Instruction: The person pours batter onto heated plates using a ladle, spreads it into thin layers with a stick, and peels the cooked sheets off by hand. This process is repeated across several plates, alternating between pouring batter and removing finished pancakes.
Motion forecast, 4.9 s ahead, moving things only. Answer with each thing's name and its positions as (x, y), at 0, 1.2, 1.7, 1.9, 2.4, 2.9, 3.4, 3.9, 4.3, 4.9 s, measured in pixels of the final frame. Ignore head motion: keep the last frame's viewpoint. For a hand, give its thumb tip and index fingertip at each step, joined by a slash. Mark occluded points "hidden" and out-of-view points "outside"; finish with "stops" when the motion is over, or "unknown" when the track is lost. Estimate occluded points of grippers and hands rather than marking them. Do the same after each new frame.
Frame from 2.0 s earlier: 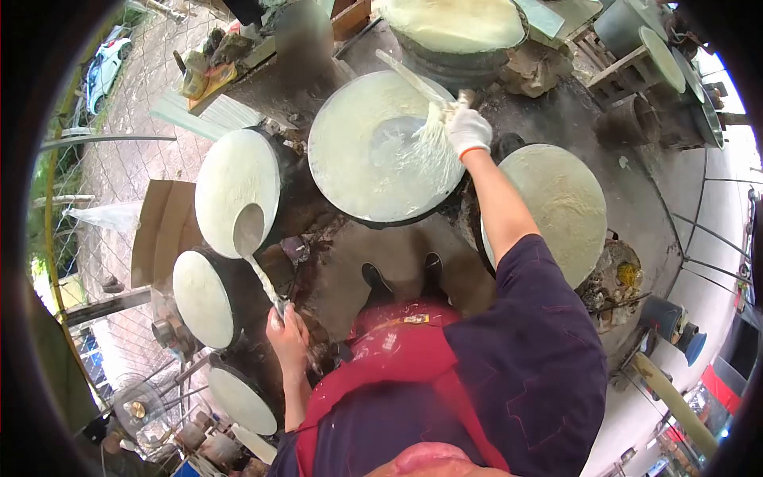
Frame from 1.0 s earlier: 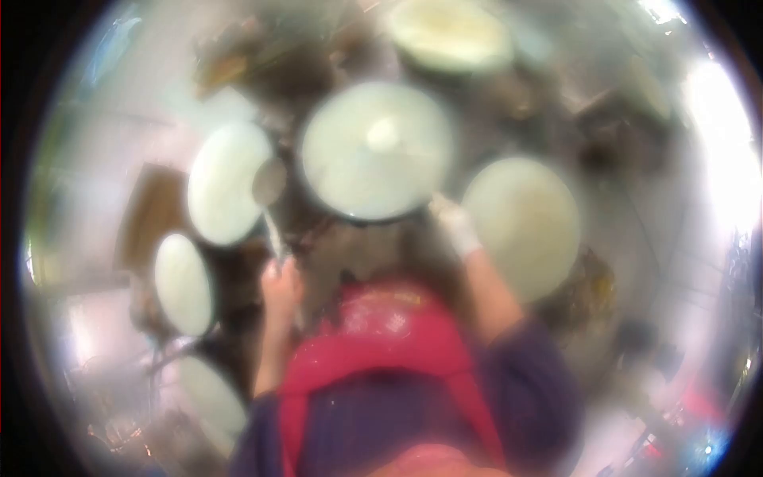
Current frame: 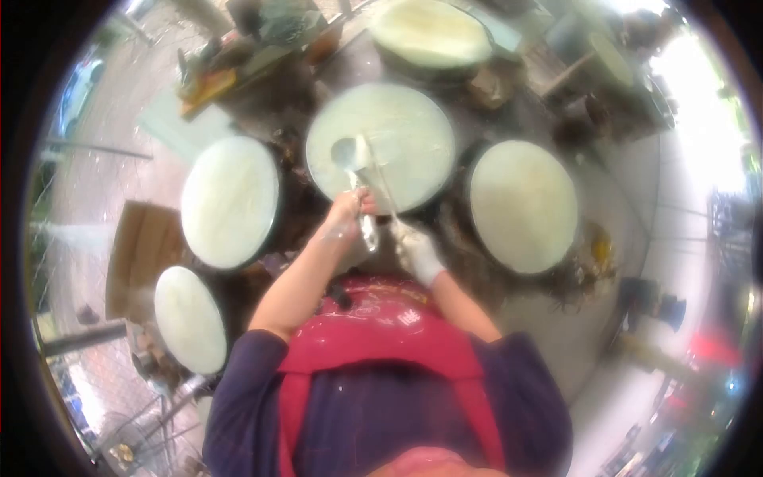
metal ladle: (354, 181) outside outside outside outside outside outside outside outside outside
long flat spreading stick: (383, 188) (261, 427) outside outside outside outside outside outside (383, 467) (435, 472)
thin round pancake: hidden (327, 476) (327, 476) (326, 475) outside outside outside stops
left hand: (364, 185)/(368, 189) outside outside outside outside outside outside outside outside outside
right hand: (401, 227)/(395, 229) (275, 403)/(261, 400) (280, 475)/(277, 472) (286, 476)/(270, 472) outside outside outside outside (403, 466)/(394, 466) (441, 460)/(436, 457)

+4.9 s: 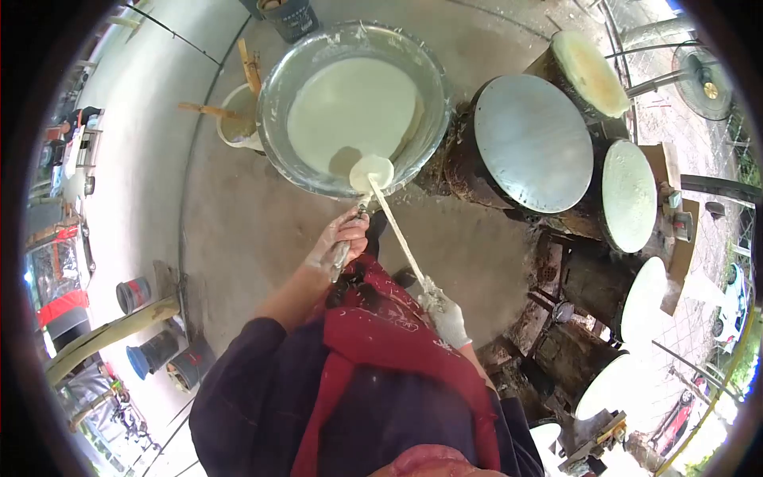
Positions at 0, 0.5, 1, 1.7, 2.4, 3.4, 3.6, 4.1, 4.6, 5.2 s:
metal ladle: (362, 205) (330, 45) (554, 105) (557, 88) (486, 64) (469, 110) (462, 118) (481, 104) (484, 174) (344, 113)
long flat spreading stick: (397, 233) (505, 161) (572, 208) (582, 152) (570, 135) (574, 114) (548, 128) (556, 146) (545, 178) (507, 139)
left hand: (351, 206)/(360, 214) (331, 52)/(340, 67) (547, 104)/(547, 119) (554, 122)/(550, 117) (490, 97)/(488, 105) (476, 139)/(475, 152) (469, 146)/(468, 160) (479, 128)/(467, 127) (463, 206)/(453, 202) (348, 143)/(348, 151)
right hand: (422, 304)/(424, 290) (483, 248)/(498, 231) (550, 265)/(551, 255) (571, 189)/(569, 186) (568, 178)/(564, 175) (593, 163)/(588, 153) (584, 167)/(577, 157) (597, 164)/(587, 159) (585, 213)/(576, 204) (478, 177)/(475, 178)

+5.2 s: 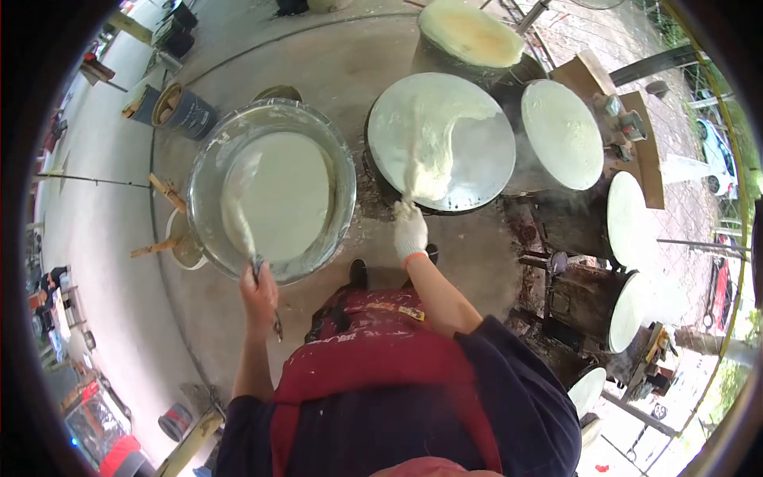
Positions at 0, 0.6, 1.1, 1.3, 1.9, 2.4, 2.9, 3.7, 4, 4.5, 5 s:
metal ladle: (248, 238) (266, 250) (346, 247) (356, 254) (355, 266) (410, 215) (437, 134) (449, 155) (445, 111) (556, 287) (580, 436)
long flat spreading stick: (412, 155) (474, 165) (487, 180) (497, 170) (480, 96) (509, 157) (511, 144) (462, 171) (455, 172) (551, 336) (533, 448)
left hand: (265, 262)/(269, 267) (291, 276)/(297, 285) (367, 269)/(372, 279) (378, 278)/(382, 288) (379, 283)/(381, 288) (429, 244)/(428, 252) (443, 158)/(440, 171) (457, 158)/(457, 164) (420, 128)/(429, 141) (542, 272)/(541, 292) (582, 429)/(574, 442)
right hand: (402, 207)/(401, 208) (471, 215)/(467, 223) (501, 220)/(500, 224) (519, 209)/(519, 215) (516, 127)/(523, 115) (532, 200)/(522, 203) (536, 188)/(528, 187) (470, 220)/(460, 222) (472, 220)/(465, 220) (514, 367)/(517, 361) (496, 458)/(503, 466)

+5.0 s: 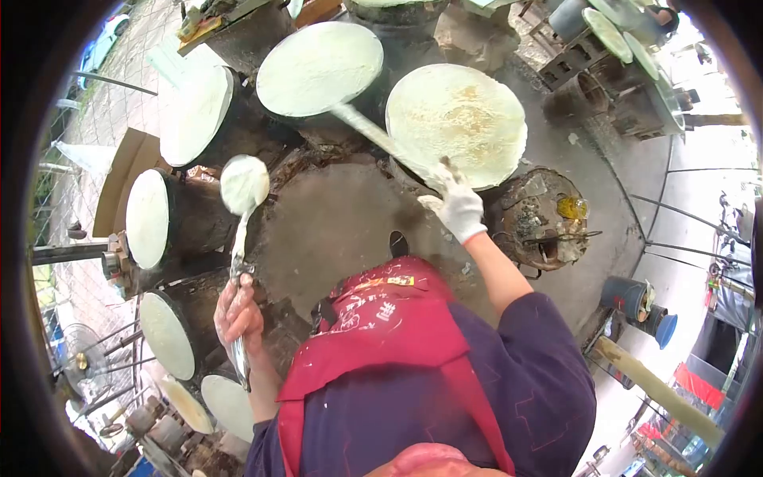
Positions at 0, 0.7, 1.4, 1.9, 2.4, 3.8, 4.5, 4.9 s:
metal ladle: (240, 238) (270, 96) (255, 42) (241, 32) (246, 24) (480, 85) (363, 66) (353, 71)
long flat spreading stick: (384, 141) (391, 21) outside outside outside (515, 136) (474, 108) (468, 103)
thin round pancake: (455, 126) (450, 74) outside outside outside outside stops
left hand: (225, 285)/(243, 279) (251, 120)/(267, 121) (244, 58)/(252, 61) (232, 44)/(240, 47) (237, 34)/(244, 36) (463, 106)/(457, 95) (367, 95)/(370, 97) (361, 102)/(364, 106)
right hand: (432, 199)/(443, 168) (470, 71)/(469, 57) outside outside outside (511, 185)/(519, 182) (484, 157)/(491, 149) (488, 148)/(488, 140)

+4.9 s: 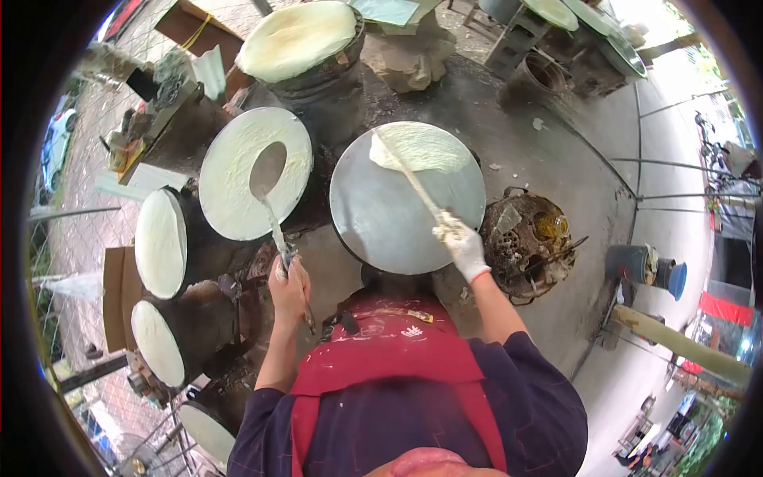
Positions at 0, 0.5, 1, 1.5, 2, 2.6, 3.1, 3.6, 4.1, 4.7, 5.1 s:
metal ladle: (274, 223) (284, 268) (299, 285) (317, 236) (361, 290) (260, 328) (270, 358) (319, 362) (335, 363) (334, 369) (334, 348)
long flat spreading stick: (411, 179) (440, 152) (401, 191) (415, 208) (430, 246) (389, 218) (433, 219) (455, 227) (448, 231) (486, 206) (488, 215)
left hand: (296, 258)/(300, 259) (312, 290)/(319, 295) (325, 305)/(331, 311) (330, 263)/(328, 270) (356, 330)/(349, 327) (281, 358)/(283, 359) (293, 375)/(297, 379) (344, 373)/(349, 381) (361, 376)/(366, 380) (361, 381)/(367, 388) (359, 362)/(364, 366)
right hand: (444, 227)/(442, 216) (471, 198)/(467, 188) (454, 213)/(444, 206) (471, 212)/(459, 205) (477, 251)/(467, 244) (387, 275)/(389, 280) (434, 274)/(436, 280) (476, 268)/(474, 275) (490, 267)/(490, 250) (491, 236)/(489, 216) (500, 257)/(496, 247)

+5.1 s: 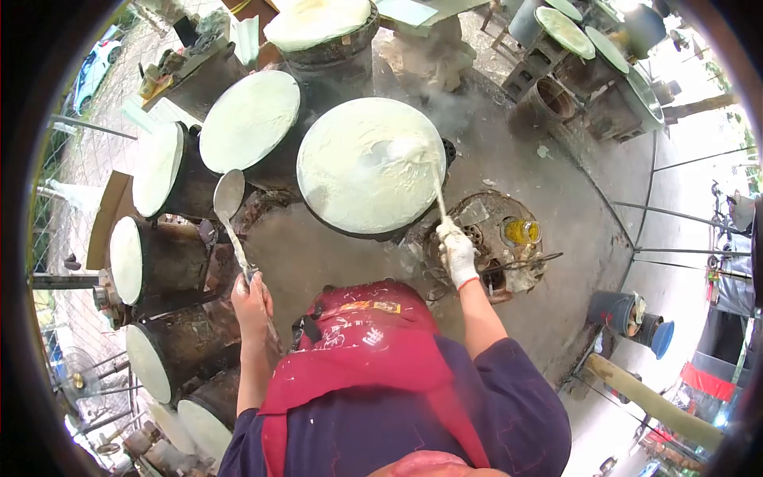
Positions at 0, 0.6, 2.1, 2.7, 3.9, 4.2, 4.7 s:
metal ladle: (238, 248) (263, 232) (226, 233) (126, 323) (118, 360) (122, 373) (118, 359)
long flat spreading stick: (436, 185) (413, 179) (319, 233) (147, 188) (59, 246) (45, 249) (95, 242)
thin round pancake: (157, 168) (157, 168) (157, 168) (157, 168) (98, 236) (82, 254) (138, 260)
left hand: (256, 272)/(261, 280) (277, 257)/(282, 265) (222, 254)/(231, 257) (131, 332)/(134, 329) (123, 368)/(121, 362) (127, 379)/(125, 373) (121, 364)/(118, 356)
right hand: (441, 229)/(441, 221) (439, 217)/(435, 204) (374, 270)/(369, 258) (166, 219)/(169, 212) (69, 245)/(67, 239) (56, 256)/(57, 250) (111, 236)/(109, 234)

